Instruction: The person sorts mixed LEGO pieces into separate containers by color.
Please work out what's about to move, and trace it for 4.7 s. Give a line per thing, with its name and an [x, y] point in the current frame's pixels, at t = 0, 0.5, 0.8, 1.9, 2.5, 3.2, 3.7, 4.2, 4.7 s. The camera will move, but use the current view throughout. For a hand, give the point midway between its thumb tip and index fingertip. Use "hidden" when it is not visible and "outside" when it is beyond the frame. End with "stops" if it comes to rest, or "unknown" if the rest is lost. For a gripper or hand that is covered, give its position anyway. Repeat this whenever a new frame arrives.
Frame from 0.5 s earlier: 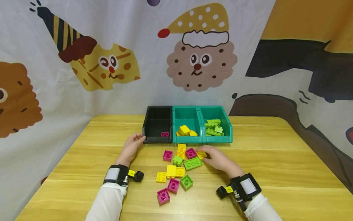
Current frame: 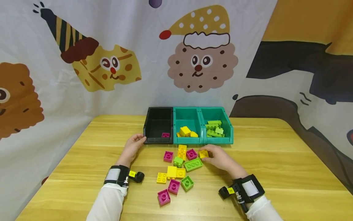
small yellow brick: [204, 154] [201, 139] [198, 132] hidden hidden [194, 130] stops
right hand: [203, 155] [199, 140] [197, 134] [195, 133] [193, 131] [234, 129] [243, 133] [233, 138] [232, 141]

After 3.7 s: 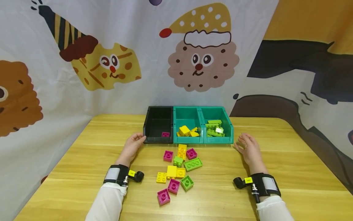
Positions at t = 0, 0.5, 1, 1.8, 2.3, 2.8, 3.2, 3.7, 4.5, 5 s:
magenta square brick: [168, 156] [168, 156] [168, 156] [168, 156] [168, 156] [168, 157] [168, 157] [167, 155] [159, 131] [160, 130]
left hand: [146, 137] [146, 136] [146, 136] [162, 138] [174, 158] [175, 160] [174, 160] [173, 157] [163, 130] [161, 129]
right hand: [244, 133] [233, 138] stops

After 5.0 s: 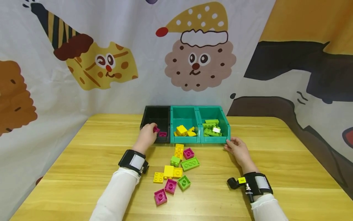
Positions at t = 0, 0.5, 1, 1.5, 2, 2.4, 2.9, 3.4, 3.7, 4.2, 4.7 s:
left hand: [158, 129] [158, 131] [159, 129] [162, 127] [171, 142] [170, 151] [165, 170] [164, 176] [164, 178] [163, 180] [162, 181]

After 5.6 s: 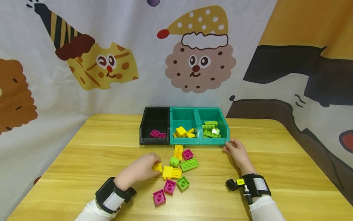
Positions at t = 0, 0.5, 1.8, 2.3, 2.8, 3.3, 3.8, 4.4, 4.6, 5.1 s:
yellow square studded brick: [158, 167] [165, 148] [186, 128] [185, 127] stops
left hand: [162, 170] [171, 150] [190, 132] [191, 136] [191, 131] [189, 133] [186, 145] [180, 162] [177, 167] [171, 174]

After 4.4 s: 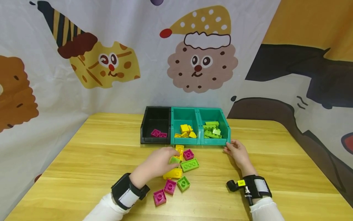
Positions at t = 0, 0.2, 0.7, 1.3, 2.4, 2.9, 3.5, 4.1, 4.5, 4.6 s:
tall yellow brick: [168, 174] [168, 174] [168, 172] [168, 174] [169, 172] [168, 173] [166, 169] [170, 158] [173, 146] [173, 141]
left hand: [181, 162] [178, 167] [172, 173] [171, 179] [172, 173] [171, 177] [170, 170] [172, 159] [174, 145] [175, 141]

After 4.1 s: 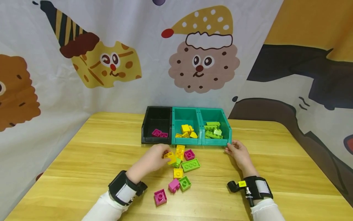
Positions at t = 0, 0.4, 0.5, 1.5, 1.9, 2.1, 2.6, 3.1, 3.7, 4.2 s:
tall yellow brick: [170, 158] [174, 146] [174, 141] [181, 133] hidden hidden hidden [178, 135] stops
left hand: [173, 159] [175, 145] [176, 141] [183, 132] [182, 134] [182, 135] [182, 133] [179, 134] [180, 149] [182, 157]

